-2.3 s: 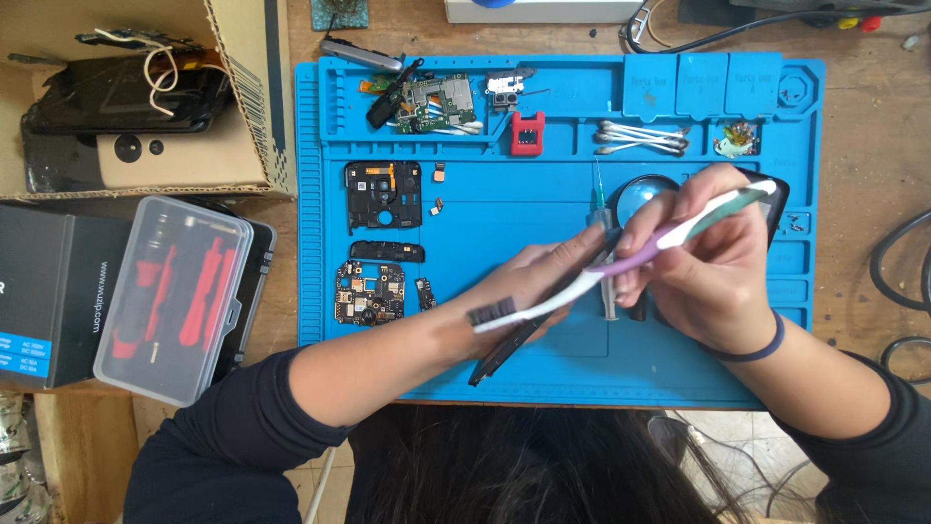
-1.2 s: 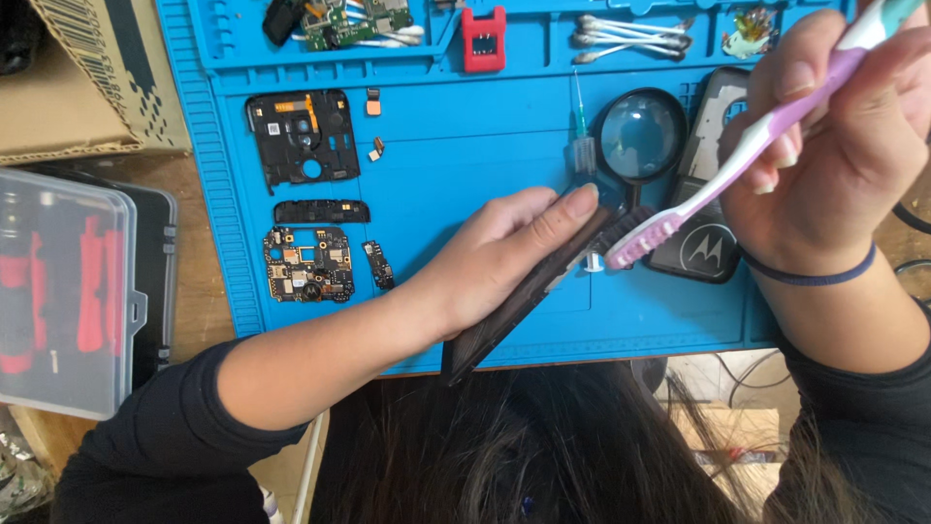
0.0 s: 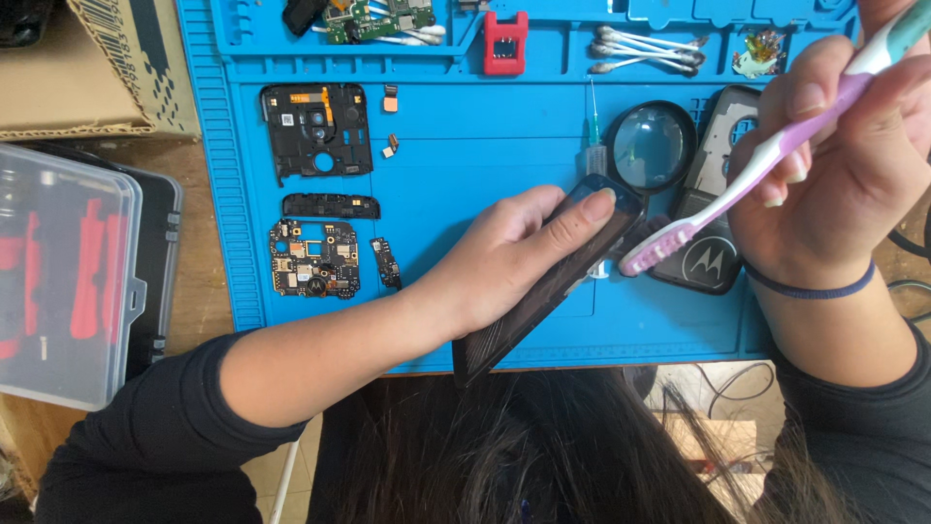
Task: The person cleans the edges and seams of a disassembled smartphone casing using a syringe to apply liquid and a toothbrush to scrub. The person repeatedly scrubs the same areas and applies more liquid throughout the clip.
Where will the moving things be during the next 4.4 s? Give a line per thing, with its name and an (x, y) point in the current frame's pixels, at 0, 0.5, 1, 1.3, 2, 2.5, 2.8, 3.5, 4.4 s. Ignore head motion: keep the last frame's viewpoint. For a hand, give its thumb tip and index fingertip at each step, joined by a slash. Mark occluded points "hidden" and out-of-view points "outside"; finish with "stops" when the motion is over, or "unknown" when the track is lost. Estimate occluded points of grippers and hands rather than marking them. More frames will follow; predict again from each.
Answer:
purple, white and green toothbrush: (793, 137) (802, 132) (754, 150) (773, 139) (756, 153) (762, 157) (780, 145) (788, 130) (812, 133)
right hand: (916, 74)/outside (916, 73)/outside (863, 85)/(815, 5) (887, 81)/outside (863, 94)/(824, 5) (878, 93)/(843, 6) (904, 85)/outside (897, 69)/outside (916, 94)/outside

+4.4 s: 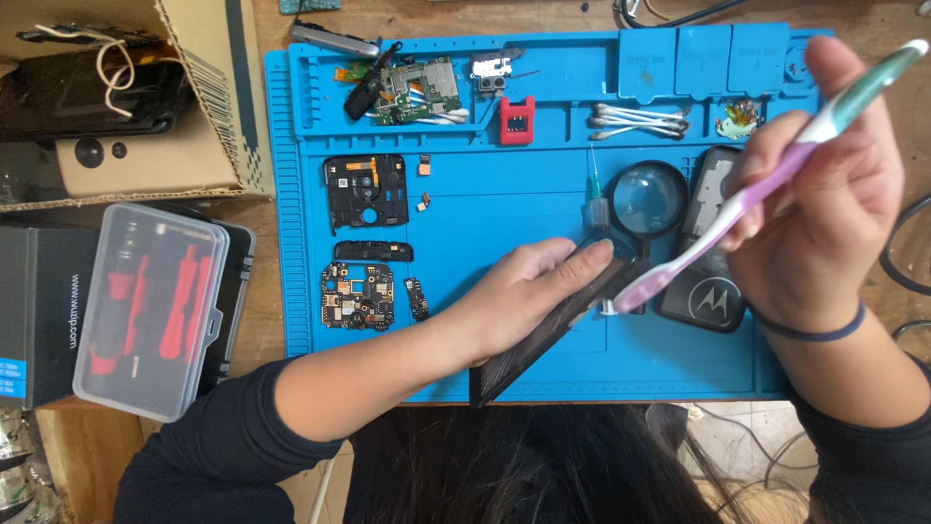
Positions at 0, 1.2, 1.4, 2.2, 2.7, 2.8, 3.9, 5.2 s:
purple, white and green toothbrush: (765, 185) (728, 203) (714, 218) (719, 203) (704, 213) (692, 218) (697, 156) (703, 155)
black smartphone body: (553, 323) (547, 327) (548, 326) (545, 323) (540, 316) (535, 314) (527, 299) (531, 297)
left hand: (603, 252)/(565, 292) (605, 248)/(595, 296) (606, 251)/(593, 296) (599, 245)/(613, 293) (598, 233)/(614, 297) (595, 234)/(617, 292) (584, 211)/(605, 270) (582, 211)/(598, 271)
right hand: (831, 154)/(812, 58) (804, 164)/(776, 73) (787, 178)/(768, 82) (786, 166)/(757, 83) (786, 166)/(762, 85) (771, 172)/(749, 93) (734, 129)/(715, 52) (732, 138)/(714, 80)

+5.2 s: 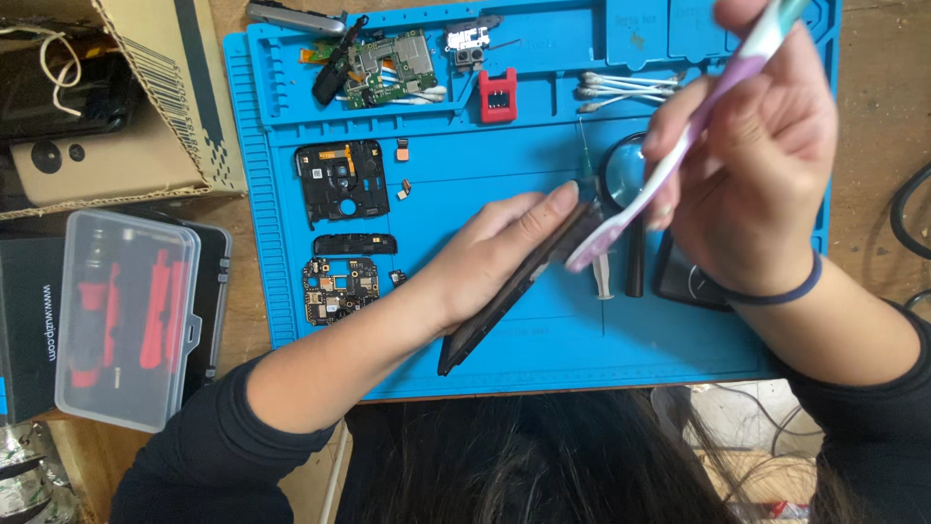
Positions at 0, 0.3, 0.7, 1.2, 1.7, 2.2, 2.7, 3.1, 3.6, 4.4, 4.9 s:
purple, white and green toothbrush: (700, 122) (701, 126) (661, 160) (672, 146) (694, 118) (710, 106) (674, 162) (687, 142) (679, 172) (677, 167) (695, 145)
left hand: (568, 191)/(589, 255) (567, 192)/(581, 249) (565, 194)/(580, 254) (569, 196)/(588, 264) (560, 192)/(587, 252) (555, 193)/(578, 256) (565, 205)/(577, 274) (558, 202)/(574, 279) (570, 215)/(591, 294) (572, 217)/(573, 293) (570, 215)/(591, 284)
right hand: (732, 100)/(711, 35) (729, 100)/(725, 51) (692, 115)/(693, 71) (712, 95)/(704, 49) (723, 76)/(714, 36) (741, 78)/(739, 33) (709, 116)/(711, 60) (721, 105)/(718, 50) (715, 120)/(719, 64) (713, 116)/(715, 62) (736, 90)/(727, 38)

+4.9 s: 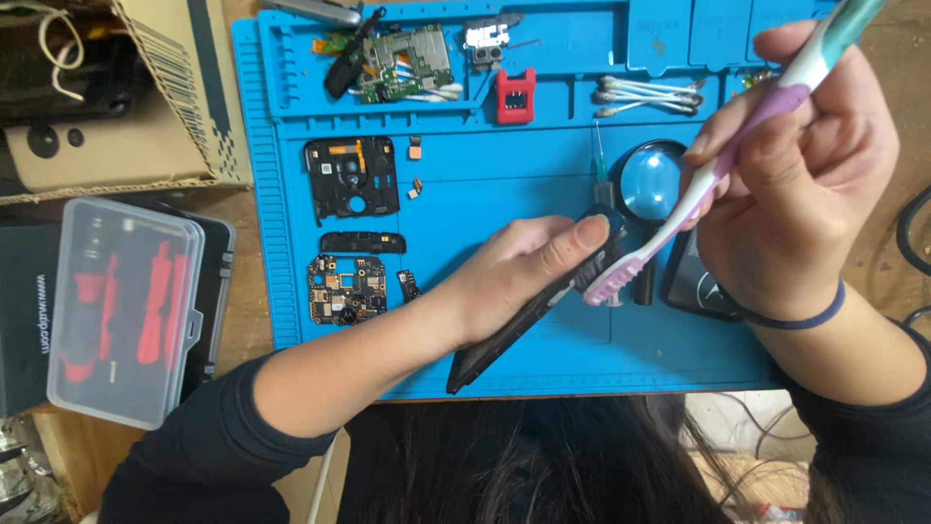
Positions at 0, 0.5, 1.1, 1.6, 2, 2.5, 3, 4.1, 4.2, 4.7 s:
purple, white and green toothbrush: (727, 157) (716, 203) (766, 163) (777, 143) (721, 179) (698, 187) (706, 178) (705, 173) (732, 140) (711, 164)
left hand: (599, 224)/(610, 292) (603, 233)/(613, 289) (599, 226)/(601, 279) (594, 219)/(593, 276) (595, 218)/(606, 284) (603, 232)/(588, 279) (602, 226)/(602, 280) (603, 229)/(579, 275) (592, 217)/(575, 272) (589, 215)/(585, 272)
right hand: (777, 105)/(765, 49) (728, 167)/(730, 96) (780, 143)/(785, 62) (800, 113)/(800, 46) (761, 132)/(761, 59) (742, 145)/(744, 64) (769, 128)/(763, 66) (757, 122)/(750, 60) (779, 98)/(767, 53) (750, 126)/(751, 61)

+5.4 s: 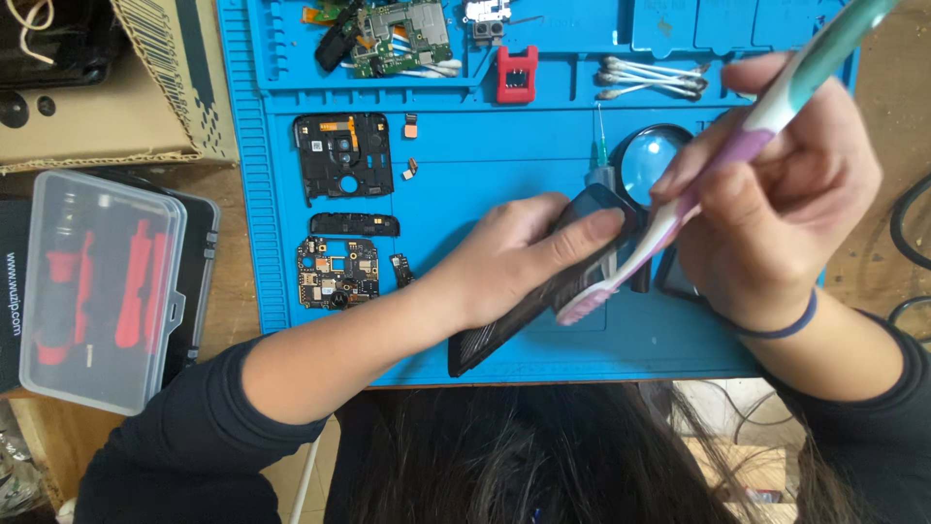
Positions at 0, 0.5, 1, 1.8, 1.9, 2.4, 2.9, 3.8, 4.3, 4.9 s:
purple, white and green toothbrush: (701, 183) (698, 183) (703, 184) (591, 204) (581, 209) (546, 206) stops
black smartphone body: (541, 288) (540, 285) (539, 276) (517, 241) (516, 242) (513, 239) (510, 237) (499, 227) stops
clear syringe with green needle hub: (602, 178) (602, 178) (602, 178) (602, 178) (602, 178) (602, 178) (608, 214) (577, 334) (583, 322) (589, 305)
left hand: (604, 216)/(581, 257) (603, 208)/(587, 254) (597, 203)/(550, 245) (540, 150)/(559, 191) (539, 152)/(564, 187) (530, 144)/(537, 210) (526, 140)/(529, 208) (511, 127)/(514, 208) (511, 128)/(514, 218) (517, 132)/(521, 213)
right hand: (739, 131)/(747, 65) (741, 130)/(751, 62) (742, 140)/(779, 76) (560, 221)/(587, 107) (551, 227)/(563, 177) (575, 221)/(597, 181) (614, 312)/(610, 252) (634, 426)/(601, 394) (637, 410)/(601, 381) (644, 401)/(602, 367)

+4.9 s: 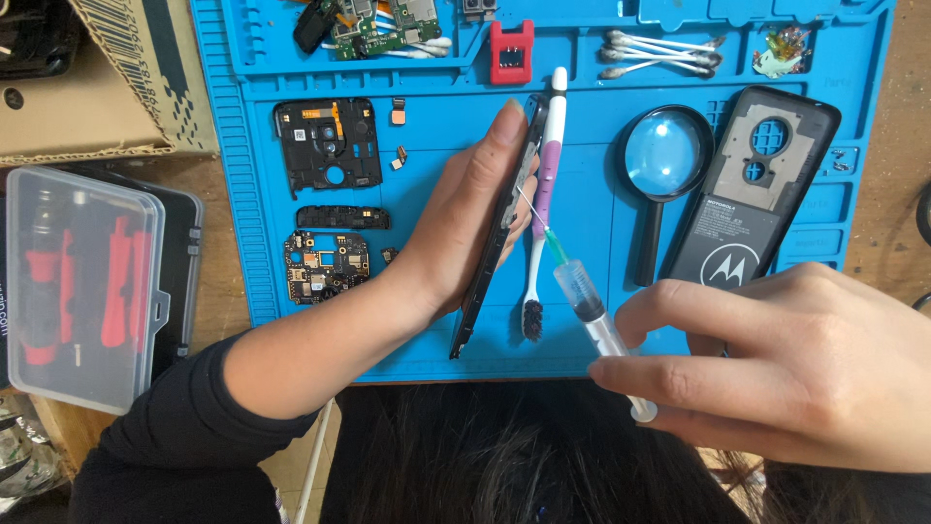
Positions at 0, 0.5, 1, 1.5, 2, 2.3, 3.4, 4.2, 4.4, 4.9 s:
purple, white and green toothbrush: (544, 198) (544, 198) (544, 198) (544, 198) (544, 198) (544, 198) (632, 192) outside (848, 56) (855, 26)
black smartphone body: (498, 227) (497, 228) (498, 228) (498, 226) (497, 226) (477, 203) (458, 201) (495, 234) (500, 242) (516, 270)
clear syringe with green needle hub: (591, 310) (591, 316) (594, 306) (597, 304) (608, 281) (604, 231) (610, 244) stops
left hand: (511, 119)/(518, 207) (514, 121)/(523, 205) (514, 118)/(518, 212) (513, 116)/(525, 208) (516, 116)/(523, 207) (476, 83)/(519, 181) (426, 86)/(498, 175) (517, 112)/(541, 216) (534, 117)/(543, 214) (579, 160)/(560, 249)
right hand: (649, 410)/(605, 374) (648, 415)/(606, 377) (651, 416)/(606, 374) (652, 417)/(607, 374) (654, 408)/(611, 349) (626, 336)/(624, 271) (638, 181)/(623, 180) (877, 49)/outside outside outside

